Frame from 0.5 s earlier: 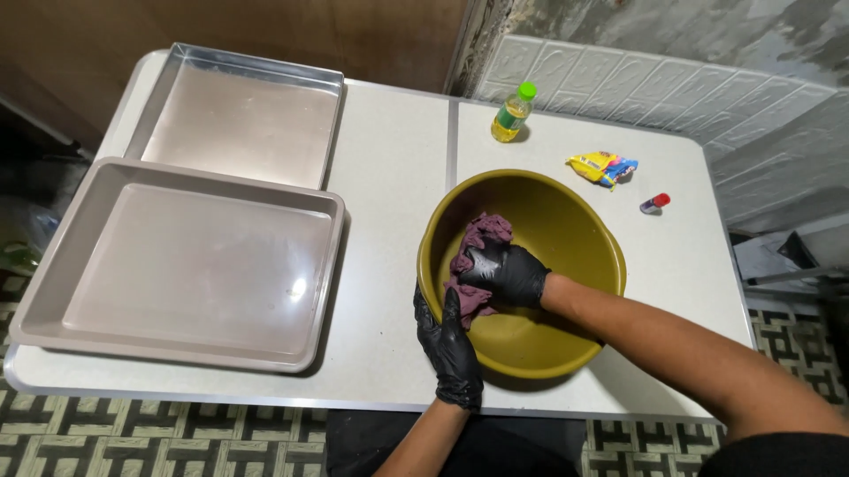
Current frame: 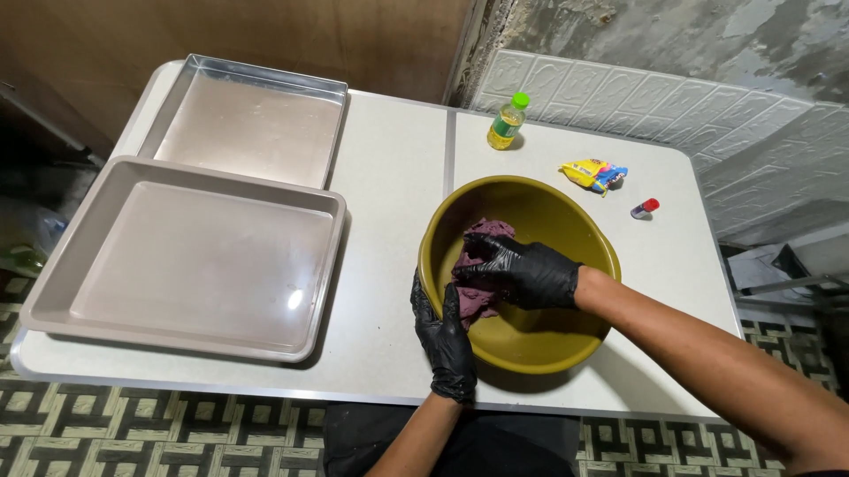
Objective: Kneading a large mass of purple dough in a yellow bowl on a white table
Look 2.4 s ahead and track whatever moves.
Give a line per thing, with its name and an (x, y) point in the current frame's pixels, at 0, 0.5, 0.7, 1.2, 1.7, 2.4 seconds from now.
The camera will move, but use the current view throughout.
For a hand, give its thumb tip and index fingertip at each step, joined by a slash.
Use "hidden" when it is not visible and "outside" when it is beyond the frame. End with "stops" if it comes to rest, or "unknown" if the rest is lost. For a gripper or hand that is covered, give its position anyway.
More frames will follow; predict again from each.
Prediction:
left hand: (448, 288)/(423, 265) (452, 289)/(428, 267) (446, 277)/(426, 257) (459, 292)/(434, 274) (454, 285)/(428, 264) (459, 270)/(436, 239)
right hand: (497, 292)/(461, 279) (489, 227)/(481, 221) (455, 235)/(457, 230) (462, 290)/(449, 258) (480, 273)/(465, 234) (457, 246)/(466, 220)

